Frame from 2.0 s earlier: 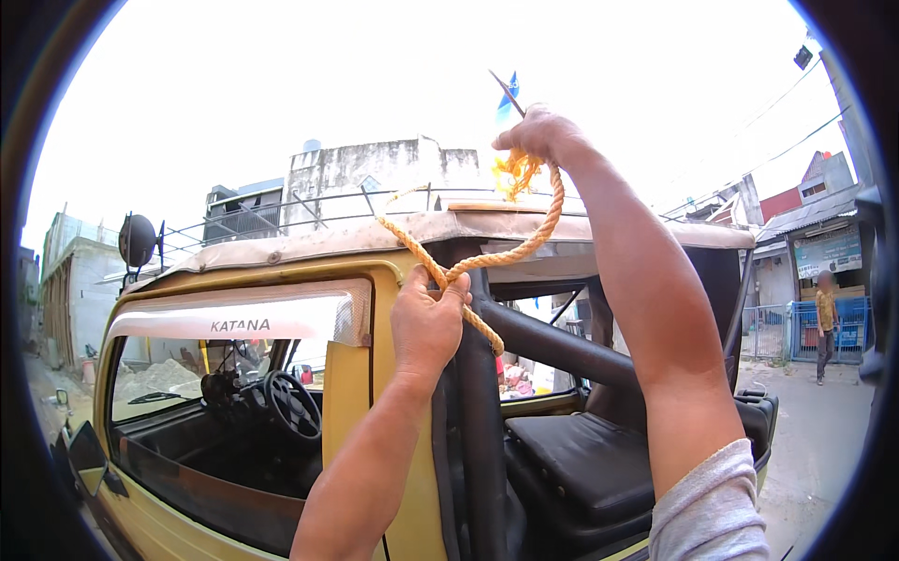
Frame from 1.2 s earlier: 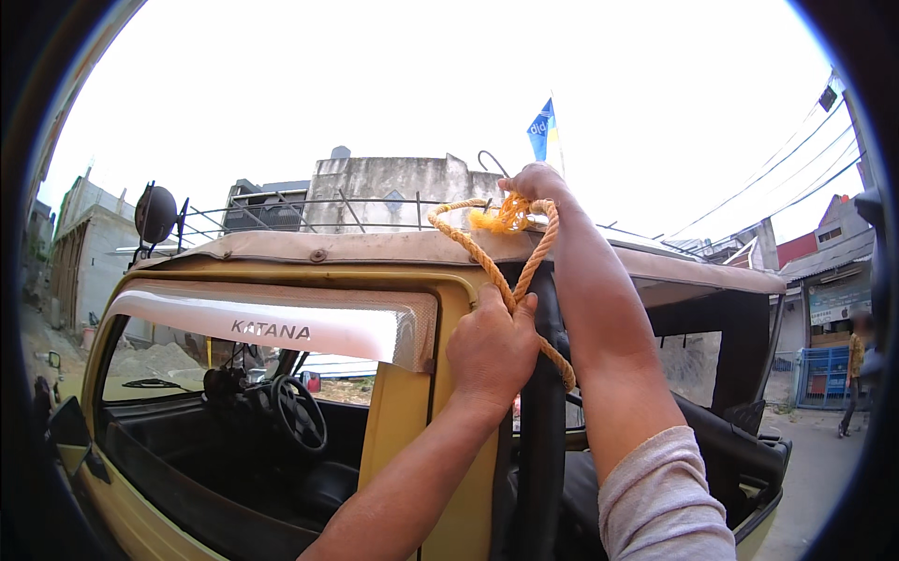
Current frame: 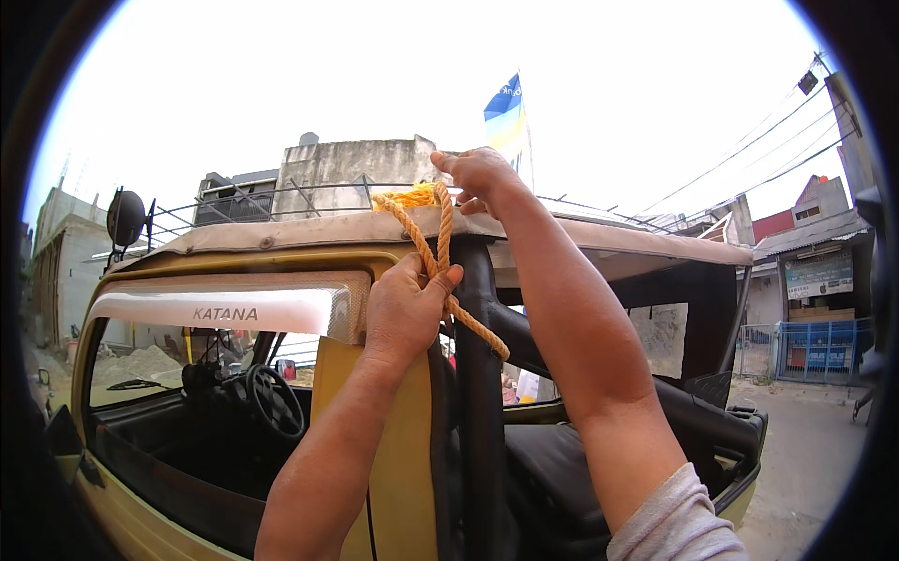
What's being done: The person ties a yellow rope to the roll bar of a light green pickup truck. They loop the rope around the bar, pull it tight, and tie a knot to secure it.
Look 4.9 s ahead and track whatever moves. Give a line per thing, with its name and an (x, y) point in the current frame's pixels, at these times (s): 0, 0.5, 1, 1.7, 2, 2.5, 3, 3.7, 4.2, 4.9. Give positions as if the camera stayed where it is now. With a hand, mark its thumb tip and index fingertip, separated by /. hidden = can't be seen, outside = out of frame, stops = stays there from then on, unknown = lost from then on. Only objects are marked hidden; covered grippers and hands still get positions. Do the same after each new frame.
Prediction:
yellow rope: (435, 264) (455, 261) (515, 264) (514, 264) (509, 256) (485, 274) (494, 293) (483, 268) (480, 285) (463, 231)
left hand: (460, 268)/(445, 277) (447, 167)/(450, 202) (501, 152)/(502, 199) (550, 335)/(551, 337) (541, 335)/(521, 311) (509, 313)/(519, 328) (508, 320)/(509, 328) (479, 310)/(490, 312) (487, 349)/(491, 344) (446, 218)/(438, 236)
right hand: (428, 169)/(454, 181) (457, 253)/(466, 249) (526, 347)/(500, 381) (582, 336)/(549, 367) (540, 285)/(508, 304) (585, 370)/(584, 335) (477, 378)/(530, 325) (492, 338)/(480, 345) (489, 380)/(483, 376) (471, 297)/(470, 257)

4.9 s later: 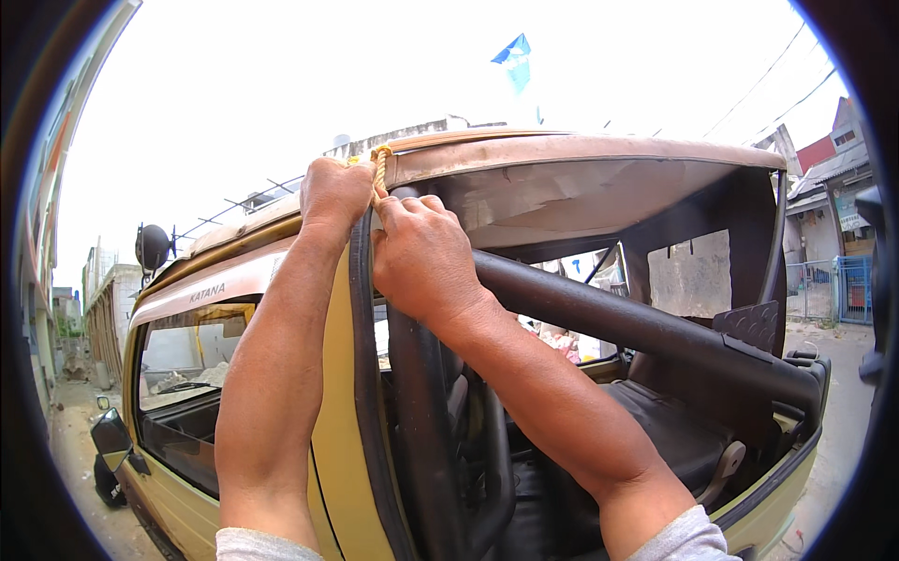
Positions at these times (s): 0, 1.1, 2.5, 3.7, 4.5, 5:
yellow rope: (379, 175) (400, 223) hidden hidden hidden hidden
left hand: (369, 169)/(370, 188) (439, 282)/(405, 252) unknown
right hand: (385, 235)/(381, 196) outside unknown

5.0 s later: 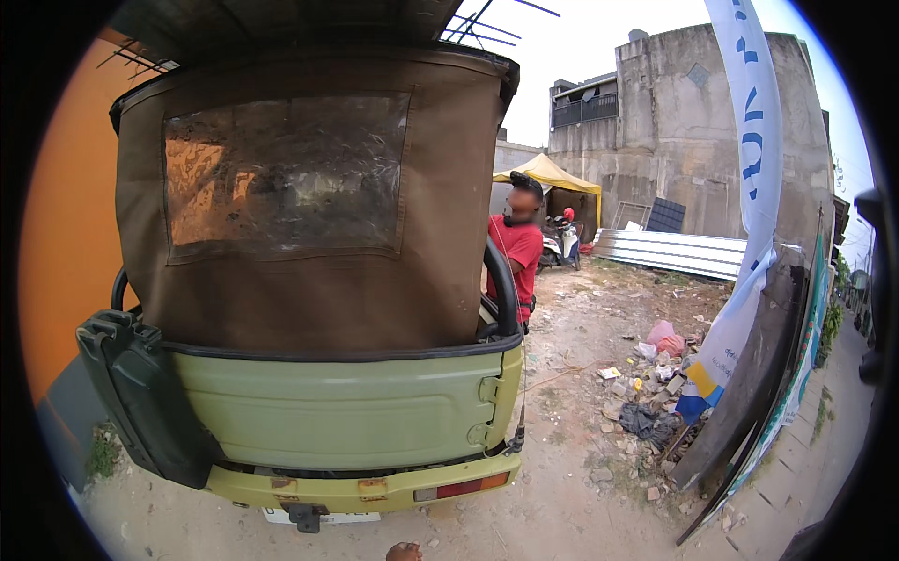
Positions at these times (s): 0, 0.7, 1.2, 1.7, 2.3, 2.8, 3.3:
yellow rope: hidden (479, 234) (479, 234) (479, 234) (481, 268) (478, 248) (455, 199)
left hand: (414, 546)/(415, 555) (559, 495)/(550, 506) (559, 374)/(552, 383) (520, 352)/(523, 360) (492, 331)/(491, 341) (480, 275)/(474, 284) (462, 183)/(450, 187)

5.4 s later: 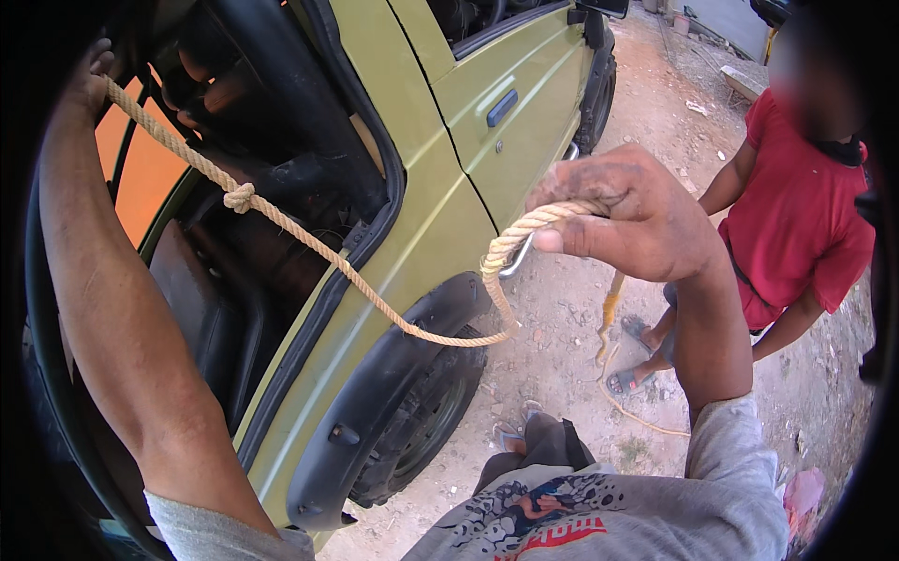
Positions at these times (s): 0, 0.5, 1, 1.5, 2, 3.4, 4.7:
yellow rope: (386, 309) (286, 267) (266, 159) (284, 140) (135, 106) (202, 165) (204, 117)

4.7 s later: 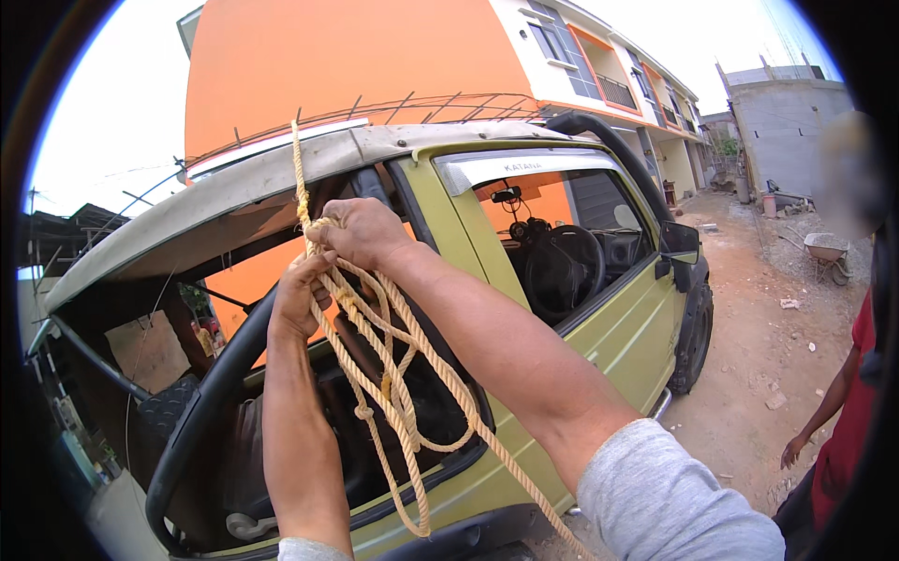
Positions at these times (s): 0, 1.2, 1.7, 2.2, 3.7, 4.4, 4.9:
yellow rope: (386, 365) (372, 368) (346, 400) (388, 367) (367, 382) (380, 385) (387, 390)
left hand: (329, 249)/(329, 259) (324, 266)/(325, 263) (313, 254)/(316, 251) (310, 235)/(330, 244) (338, 264)/(335, 268) (341, 262)/(332, 269) (325, 266)/(321, 269)
right hand: (313, 235)/(332, 233) (423, 401)/(433, 391) (314, 315)/(308, 292) (326, 254)/(365, 236) (335, 304)/(334, 294) (346, 334)/(351, 324) (392, 359)/(398, 352)

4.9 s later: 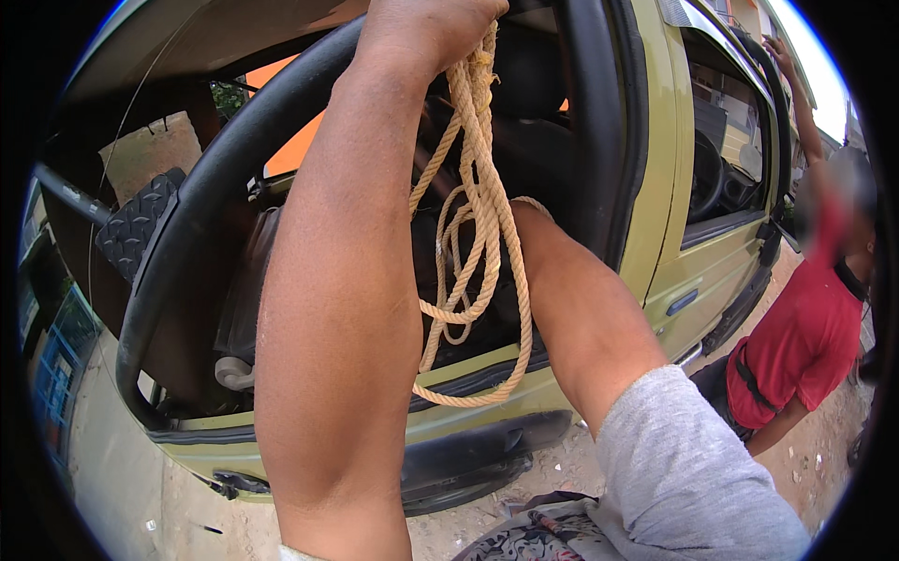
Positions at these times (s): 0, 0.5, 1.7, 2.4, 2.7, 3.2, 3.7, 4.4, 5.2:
yellow rope: (478, 231) (490, 232) (487, 219) (571, 360) (530, 283) (529, 300) (517, 264) (562, 289) (554, 271)
left hand: (488, 4)/(463, 16) outside/(463, 5) (476, 1)/(460, 17) outside/(478, 11) outside outside outside outside outside
right hand: (477, 190)/(485, 184) (482, 210)/(488, 207) (523, 302)/(508, 316) (828, 431)/(797, 438) unknown

